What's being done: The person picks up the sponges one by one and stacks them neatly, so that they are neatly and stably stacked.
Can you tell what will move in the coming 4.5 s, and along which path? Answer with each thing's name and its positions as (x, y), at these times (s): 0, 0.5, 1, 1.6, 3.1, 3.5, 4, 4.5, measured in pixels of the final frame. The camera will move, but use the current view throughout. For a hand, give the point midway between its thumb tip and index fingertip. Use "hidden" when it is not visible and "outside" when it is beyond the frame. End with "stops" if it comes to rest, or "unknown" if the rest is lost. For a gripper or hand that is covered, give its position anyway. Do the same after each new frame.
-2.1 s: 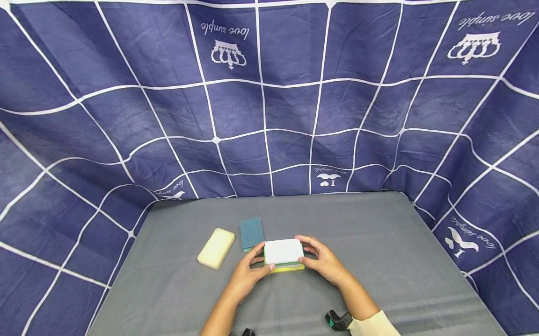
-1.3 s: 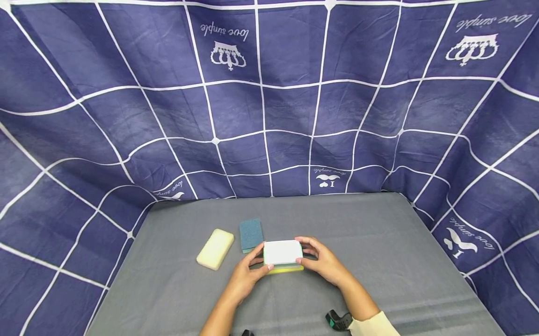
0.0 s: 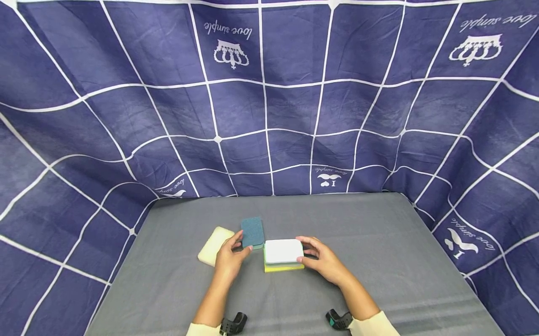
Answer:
teal blue scouring sponge: (253, 232) (253, 232) (253, 232) (254, 232) (251, 229) (252, 228) (262, 230) (278, 238)
left hand: (242, 241) (244, 242) (242, 241) (244, 242) (237, 237) (233, 234) (240, 232) (256, 235)

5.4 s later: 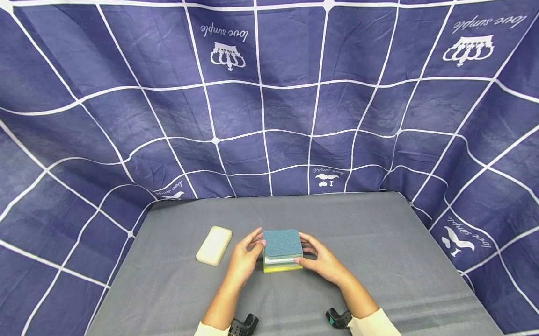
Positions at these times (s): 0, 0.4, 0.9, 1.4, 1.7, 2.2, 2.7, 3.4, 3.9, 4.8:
left hand: (260, 238) (265, 243) (267, 248) (267, 249) (265, 246) (242, 236) (215, 239) (200, 251) stops

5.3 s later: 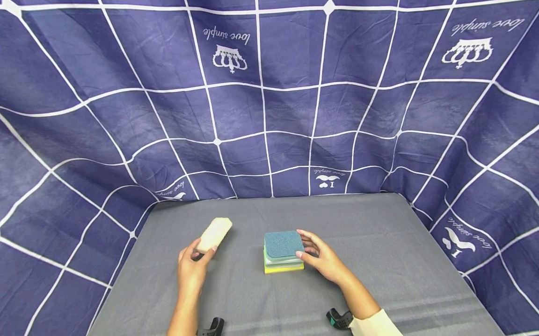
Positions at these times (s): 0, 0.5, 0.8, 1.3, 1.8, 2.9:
pale yellow sponge: (214, 236) (224, 227) (232, 224) (251, 227) (273, 234) (283, 240)
left hand: (200, 247) (211, 238) (216, 235) (231, 237) (254, 240) (266, 245)

